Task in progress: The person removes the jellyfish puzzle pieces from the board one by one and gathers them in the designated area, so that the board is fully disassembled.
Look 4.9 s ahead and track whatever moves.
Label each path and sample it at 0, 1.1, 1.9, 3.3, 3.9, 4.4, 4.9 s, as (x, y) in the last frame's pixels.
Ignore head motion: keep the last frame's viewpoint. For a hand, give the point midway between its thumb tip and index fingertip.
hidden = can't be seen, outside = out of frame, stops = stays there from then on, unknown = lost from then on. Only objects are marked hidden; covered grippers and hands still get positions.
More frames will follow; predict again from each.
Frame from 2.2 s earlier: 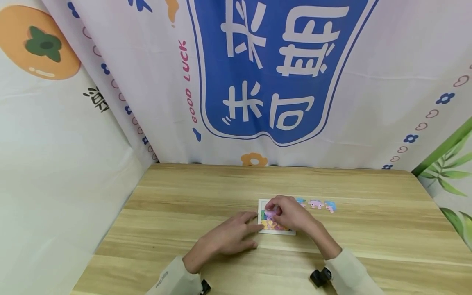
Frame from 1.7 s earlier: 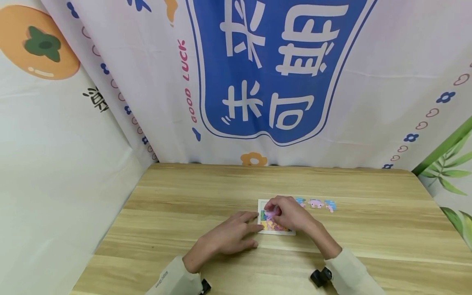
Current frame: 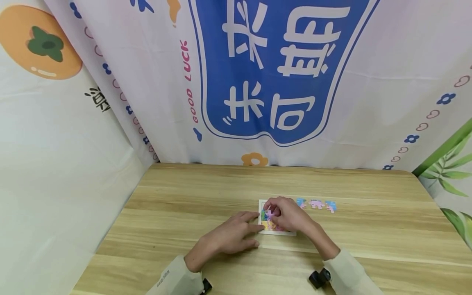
green and pink puzzle piece: (267, 216) (272, 213) (296, 214) (303, 214) (303, 214) (303, 215) hidden
right hand: (262, 214) (267, 209) (289, 209) (295, 212) (295, 212) (296, 213) (282, 213)

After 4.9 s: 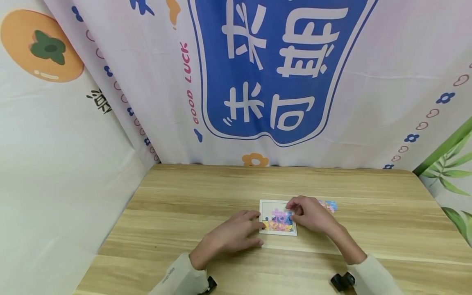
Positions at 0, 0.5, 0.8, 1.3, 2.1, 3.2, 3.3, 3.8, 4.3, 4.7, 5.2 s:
pink and purple center puzzle piece: (278, 216) (279, 217) (279, 217) (278, 217) (278, 215) (277, 215) (277, 215) (282, 216) (291, 216) (303, 216) (317, 217)
left hand: (258, 234) (266, 233) stops
right hand: (283, 213) (276, 215) (274, 216) (274, 217) (274, 215) (271, 210) (271, 210) (275, 210) (285, 211) (296, 211) (311, 212)

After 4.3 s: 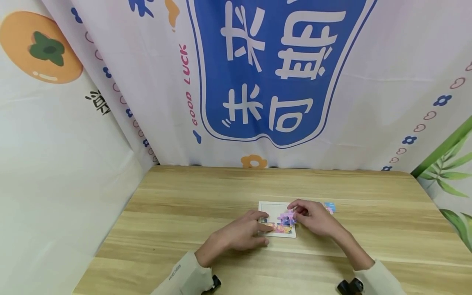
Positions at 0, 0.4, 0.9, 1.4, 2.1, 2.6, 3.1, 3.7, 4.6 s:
pink and purple center puzzle piece: (290, 217) (302, 218) (316, 218) (318, 218) (318, 218) (318, 218) (318, 218) (317, 218) hidden
right hand: (284, 212) (295, 213) (309, 214) (311, 214) (311, 216) (311, 215) (310, 216) (309, 216) (286, 215)

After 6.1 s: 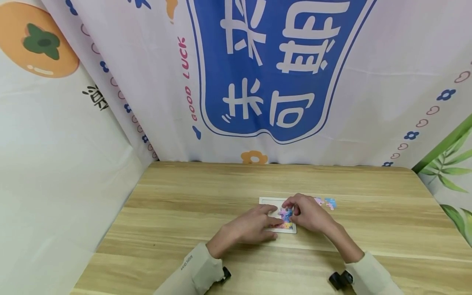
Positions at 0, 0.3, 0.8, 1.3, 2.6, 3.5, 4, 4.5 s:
pink and blue puzzle piece: (286, 214) (286, 214) (285, 215) (289, 214) (330, 216) stops
right hand: (280, 213) (279, 211) (280, 209) (282, 209) (321, 212) (326, 212) stops

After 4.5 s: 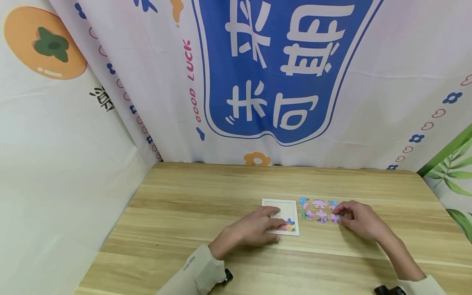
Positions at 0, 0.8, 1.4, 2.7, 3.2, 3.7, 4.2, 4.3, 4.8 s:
yellow corner puzzle piece: hidden (265, 224) (265, 224) (266, 224) (265, 224) (265, 224) (265, 224) (266, 224) (274, 224)
left hand: (276, 230) (261, 226) (252, 236) stops
right hand: (328, 217) (302, 215) (277, 216) (261, 222) (260, 222) (260, 220) (260, 218) (261, 217) (270, 218)

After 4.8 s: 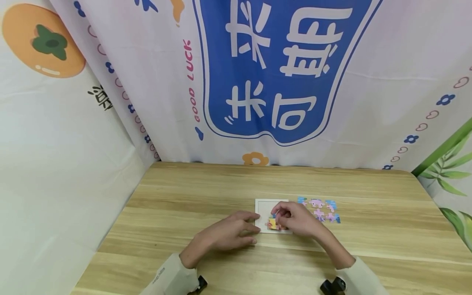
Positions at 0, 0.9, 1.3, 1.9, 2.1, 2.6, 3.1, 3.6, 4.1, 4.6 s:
yellow corner puzzle piece: (273, 223) (301, 228) (308, 231) (308, 229) (307, 228) hidden hidden hidden hidden hidden
right hand: (269, 217) (294, 222) (300, 225) (300, 227) (300, 226) (287, 219) (269, 221) stops

